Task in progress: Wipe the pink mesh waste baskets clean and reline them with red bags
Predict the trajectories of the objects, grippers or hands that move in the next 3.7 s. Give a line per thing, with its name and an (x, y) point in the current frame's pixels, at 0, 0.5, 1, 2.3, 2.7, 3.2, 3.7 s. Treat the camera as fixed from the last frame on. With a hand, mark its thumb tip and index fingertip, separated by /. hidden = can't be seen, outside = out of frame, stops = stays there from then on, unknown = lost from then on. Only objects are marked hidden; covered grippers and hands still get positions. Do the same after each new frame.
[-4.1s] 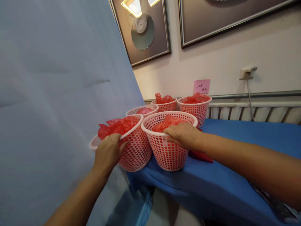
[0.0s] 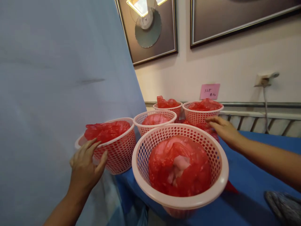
grey speckled cloth: (285, 208) (285, 208) (285, 208) (278, 203) (291, 203) stops
left hand: (106, 151)/(102, 143) (117, 146)/(111, 137) unknown
right hand: (207, 126)/(203, 123) (218, 217)/(208, 204) outside (257, 162)/(254, 166) outside outside outside

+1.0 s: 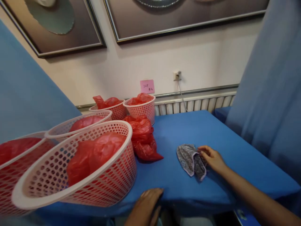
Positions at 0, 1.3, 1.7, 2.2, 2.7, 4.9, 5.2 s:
pink mesh waste basket: (87, 168) (87, 168) (87, 168) (87, 168) (87, 168) (137, 154) (182, 113)
filled red plastic bag: (96, 157) (96, 157) (96, 157) (96, 157) (96, 157) (136, 149) (177, 115)
grey speckled cloth: (191, 161) (184, 159) (189, 156) stops
right hand: (199, 153)/(196, 152) (175, 138)/(175, 141) (196, 111)/(186, 119) (206, 101)/(190, 112) (196, 101)/(188, 113) (155, 182)/(146, 181) (179, 143)/(172, 139)

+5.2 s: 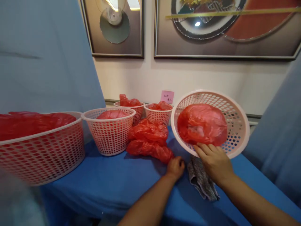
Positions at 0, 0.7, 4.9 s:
pink mesh waste basket: (210, 124) (193, 141) (215, 140)
filled red plastic bag: (202, 126) (191, 139) (210, 144)
right hand: (201, 153)/(193, 148) (187, 163)/(183, 160) (196, 153)/(193, 151)

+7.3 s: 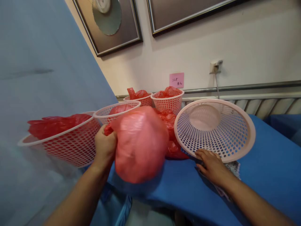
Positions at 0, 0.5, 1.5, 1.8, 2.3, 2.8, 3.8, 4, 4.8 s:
pink mesh waste basket: (214, 129) (216, 128) (219, 124) (211, 125) (233, 111) (231, 111) (209, 115) (205, 114) (211, 112)
filled red plastic bag: (140, 144) (135, 152) (146, 129) stops
grey speckled cloth: (230, 175) (230, 175) (230, 175) (230, 175) (230, 175) (230, 175) (208, 149) (234, 128) (238, 116)
left hand: (120, 128)/(116, 129) (136, 142)/(134, 135) (149, 162)/(152, 152) (187, 162)/(190, 151) (223, 147)/(217, 132) (223, 120)/(219, 116) (197, 135)/(196, 131) (197, 136)/(197, 132) (202, 138)/(204, 136)
right hand: (199, 163)/(194, 154) (201, 160)/(196, 152) (228, 144)/(237, 134) (243, 136)/(249, 136) (239, 141)/(245, 147) (216, 142)/(215, 147) (214, 153)/(205, 137) (228, 139)/(241, 123) (234, 128)/(238, 117)

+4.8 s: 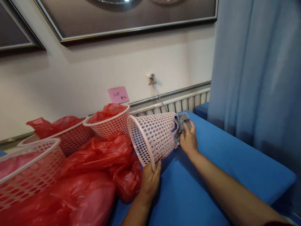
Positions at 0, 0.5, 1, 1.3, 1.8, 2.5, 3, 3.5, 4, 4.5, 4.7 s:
grey speckled cloth: (179, 127) (159, 146) (168, 132) (156, 154) (179, 128) (182, 128) (160, 150) (170, 133) (180, 130) (170, 133) (184, 128)
left hand: (161, 161)/(164, 155) (164, 163)/(166, 162) (164, 164)/(168, 160) (162, 167)/(160, 160) (160, 174)/(165, 156) (160, 175)/(167, 156) (162, 171)/(169, 158) (161, 173)/(169, 157) (157, 169)/(157, 152) (157, 172)/(163, 157) (156, 172)/(163, 157)
right hand: (183, 134)/(181, 123) (167, 157)/(156, 149) (175, 144)/(170, 133) (161, 168)/(154, 154) (181, 134)/(181, 124) (184, 134)/(182, 125) (168, 158)/(161, 148) (177, 141)/(175, 131) (183, 133)/(181, 126) (176, 142)/(172, 134) (184, 132)/(183, 124)

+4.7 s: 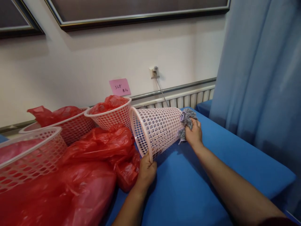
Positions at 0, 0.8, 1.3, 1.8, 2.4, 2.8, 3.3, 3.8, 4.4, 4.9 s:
pink mesh waste basket: (156, 130) (158, 130) (157, 131) (159, 128) (160, 129) (156, 132) (157, 131) (161, 130) (160, 127) (165, 128)
grey speckled cloth: (187, 122) (169, 128) (176, 125) (159, 141) (161, 143) (179, 122) (184, 121) (163, 133) (159, 144) (177, 124)
left hand: (156, 164)/(163, 150) (160, 163)/(168, 153) (158, 154)/(158, 148) (162, 158)/(163, 154) (163, 159)/(167, 157) (162, 165)/(169, 154) (153, 159)/(155, 149) (157, 159)/(159, 152) (152, 154)/(148, 142) (149, 151)/(149, 143)
right hand: (185, 127)/(185, 119) (173, 142)/(170, 132) (180, 135)/(176, 127) (167, 153)/(161, 144) (166, 156)/(159, 146) (180, 134)/(179, 124) (184, 130)/(182, 121) (172, 147)/(166, 137) (165, 159)/(157, 150) (178, 137)/(175, 128)

